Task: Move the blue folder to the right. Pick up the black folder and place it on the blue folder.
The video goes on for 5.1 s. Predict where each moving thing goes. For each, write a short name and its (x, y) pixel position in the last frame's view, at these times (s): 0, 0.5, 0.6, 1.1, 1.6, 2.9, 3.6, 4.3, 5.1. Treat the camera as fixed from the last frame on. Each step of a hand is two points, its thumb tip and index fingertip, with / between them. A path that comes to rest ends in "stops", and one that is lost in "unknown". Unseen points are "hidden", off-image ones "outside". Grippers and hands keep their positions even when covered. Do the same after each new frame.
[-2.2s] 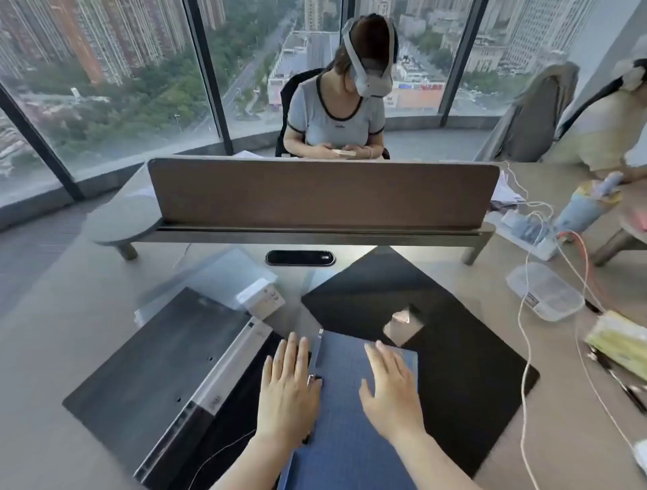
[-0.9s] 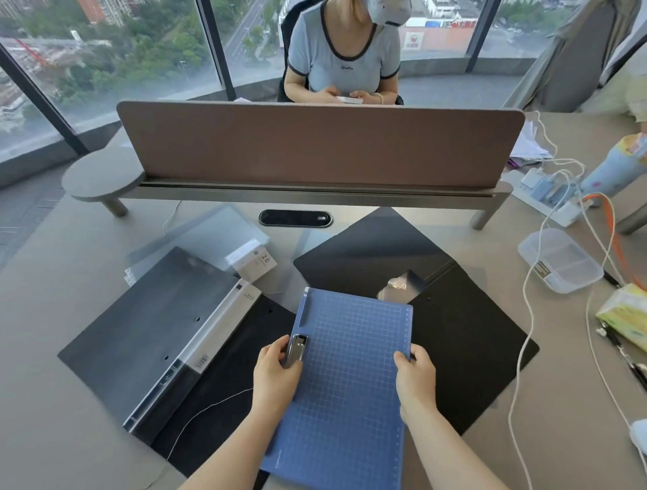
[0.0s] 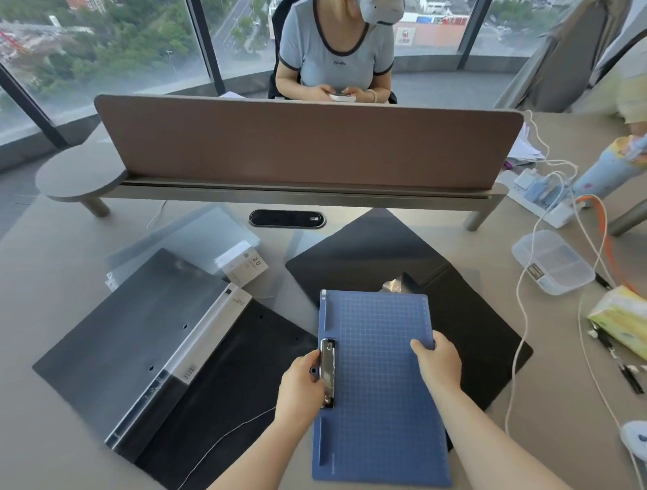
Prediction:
blue clipboard folder: (378, 382) (378, 385) (369, 370) (369, 370) (369, 370) (369, 370) (369, 370) (369, 370) hidden
black folder with white spine label: (180, 372) (180, 372) (180, 372) (180, 372) (180, 372) (100, 339) (204, 293) (367, 376) (378, 385)
left hand: (316, 378)/(327, 354) (308, 369)/(309, 348) (298, 364)/(300, 344) (220, 352)/(197, 325) (214, 356)/(183, 327) (107, 295)/(95, 270) (142, 246)/(142, 249) (310, 343)/(318, 322) (322, 355)/(322, 333)
right hand: (413, 339)/(419, 337) (397, 339)/(417, 321) (375, 333)/(387, 312) (256, 336)/(261, 304) (243, 318)/(255, 291) (135, 227)/(124, 230) (281, 255)/(294, 237) (417, 340)/(422, 328) (424, 358)/(429, 350)

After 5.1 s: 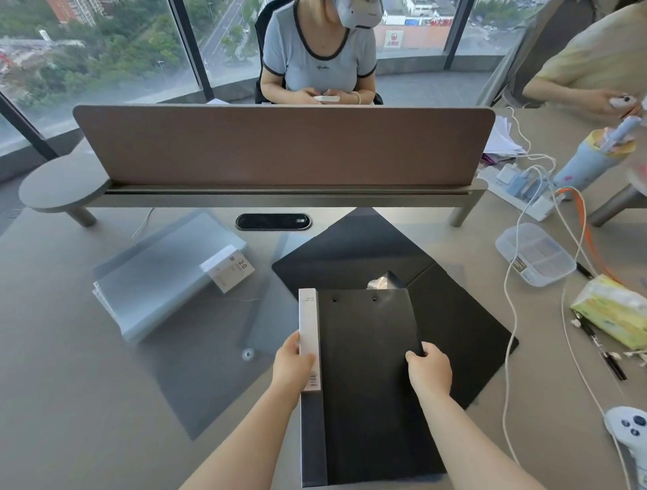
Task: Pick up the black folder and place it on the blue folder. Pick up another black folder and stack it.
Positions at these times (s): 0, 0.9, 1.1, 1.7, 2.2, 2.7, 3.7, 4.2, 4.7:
black folder with white spine label: (364, 382) (251, 394) (252, 397) (250, 381) stops
plain black folder: (409, 288) (409, 288) (409, 288) (409, 288) (409, 288) (409, 288) (431, 299) (393, 276) (310, 283)
left hand: (307, 354)/(307, 333) (197, 378)/(197, 348) (201, 378)/(202, 352) (288, 330)/(284, 306) (365, 329)/(358, 300) (374, 317)/(363, 289) (426, 302)/(403, 255) (379, 265)/(374, 284) (268, 255)/(273, 249)
right hand: (410, 353)/(415, 345) (304, 365)/(314, 351) (303, 369)/(313, 354) (354, 325)/(358, 309) (413, 299)/(426, 276) (434, 267)/(444, 260) (479, 213)/(479, 222) (422, 177)/(432, 176) (372, 254)/(397, 229)

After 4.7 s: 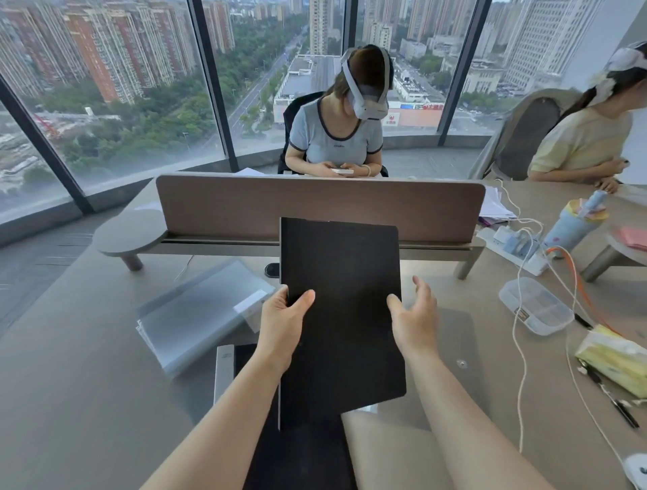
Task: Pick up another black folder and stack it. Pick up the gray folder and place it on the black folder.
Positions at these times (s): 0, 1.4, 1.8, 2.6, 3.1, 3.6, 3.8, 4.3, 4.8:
plain black folder: (342, 318) (285, 437) (284, 437) (255, 425) stops
translucent gray folder: (430, 369) (430, 369) (430, 369) (430, 369) (430, 369) (392, 261) (391, 254) (417, 243) (478, 258)
left hand: (312, 291)/(316, 287) (229, 405)/(215, 386) (245, 399)/(238, 371) (379, 376)/(364, 345) (386, 368)/(369, 334) (388, 368)/(371, 334) (387, 365)/(369, 332) (400, 336)/(375, 306) (391, 314)/(384, 327)
right hand: (394, 294)/(413, 275) (325, 409)/(327, 387) (323, 409)/(329, 384) (390, 343)/(394, 316) (386, 315)/(389, 299) (382, 307)/(384, 289) (384, 296)/(385, 284) (396, 267)/(396, 261) (394, 252)/(398, 239)

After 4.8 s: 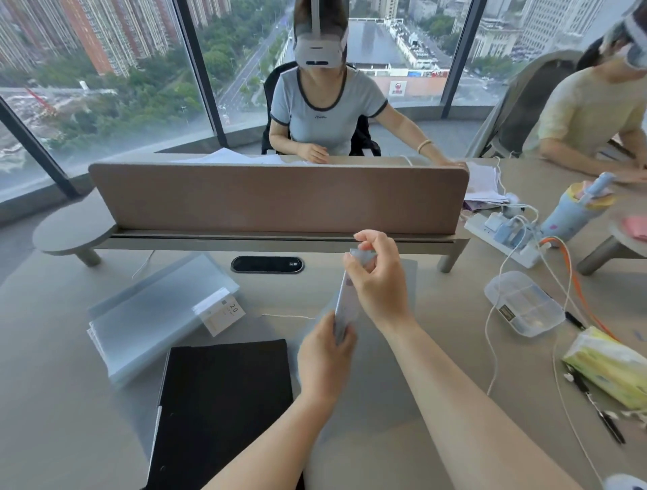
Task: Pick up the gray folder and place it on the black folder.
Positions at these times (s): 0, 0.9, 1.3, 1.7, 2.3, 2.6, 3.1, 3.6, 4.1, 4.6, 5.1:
translucent gray folder: (359, 338) (308, 363) (297, 414) (302, 429) (327, 419) stops
left hand: (347, 326)/(336, 343) (254, 324)/(259, 321) (244, 366)/(247, 375) (258, 401)/(249, 372) (290, 415)/(284, 370) (346, 441)/(346, 398) (347, 455)/(349, 401) (345, 455)/(347, 402) (345, 455)/(349, 401) (344, 456)/(348, 403) (302, 411)/(274, 373)
right hand: (349, 256)/(354, 240) (370, 342)/(363, 337) (352, 390)/(354, 401) (358, 413)/(360, 427) (380, 401)/(391, 415) (382, 404)/(395, 421) (393, 405)/(387, 414) (356, 400)/(356, 408) (398, 423)/(389, 432) (368, 385)/(370, 400) (393, 398)/(386, 405)

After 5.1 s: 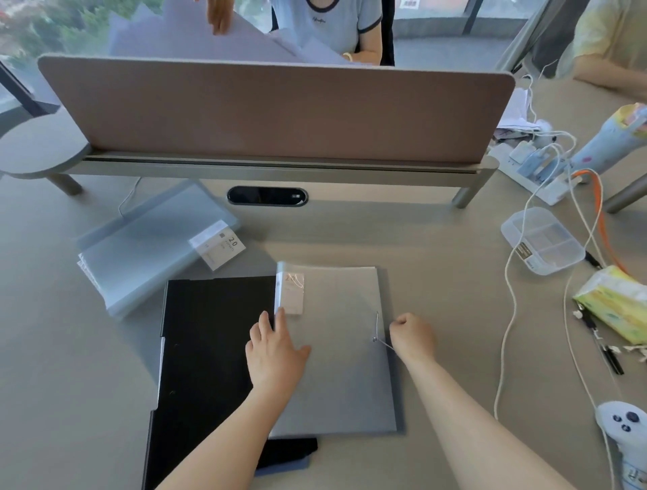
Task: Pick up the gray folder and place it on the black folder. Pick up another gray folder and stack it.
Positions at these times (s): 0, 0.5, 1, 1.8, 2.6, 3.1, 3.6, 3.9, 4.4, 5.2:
translucent gray folder: (334, 348) (358, 354) (382, 369) stops
translucent gray folder: (157, 249) (157, 249) (157, 249) (157, 249) (155, 243) (138, 242) (106, 247) (77, 238) (86, 236) (258, 243)
left hand: (308, 342)/(280, 306) (319, 345)/(304, 318) (295, 331)/(278, 304) (147, 288)/(141, 278) (138, 296)/(127, 287) (105, 300)/(93, 293) (80, 302)/(68, 292) (90, 276)/(65, 258) (64, 236)/(55, 249) (187, 219)/(197, 224)
right hand: (400, 330)/(393, 337) (417, 341)/(417, 344) (363, 316)/(355, 304) (230, 254)/(242, 228) (225, 225)/(232, 212) (194, 209)/(198, 210) (147, 202)/(142, 204) (111, 191)/(102, 189) (95, 160)/(90, 140) (329, 225)/(323, 215)

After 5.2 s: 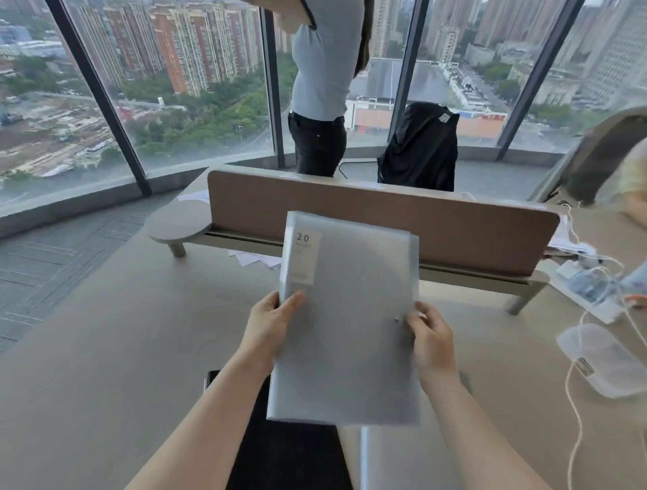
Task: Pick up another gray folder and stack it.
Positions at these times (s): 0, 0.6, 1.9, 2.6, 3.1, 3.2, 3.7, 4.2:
translucent gray folder: (347, 321) (374, 422) (367, 431) stops
left hand: (303, 294)/(307, 299) (339, 385)/(335, 391) (403, 463)/(403, 420) (402, 461)/(396, 412) (405, 462)/(395, 408) (404, 462)/(395, 409) (398, 461)/(390, 411) (345, 422)/(316, 389)
right hand: (408, 315)/(404, 306) (432, 409)/(436, 419) (441, 453)/(445, 462) (406, 434)/(406, 447) (434, 437)/(436, 451) (431, 430)/(434, 443) (420, 403)/(418, 411) (439, 438)/(437, 444)

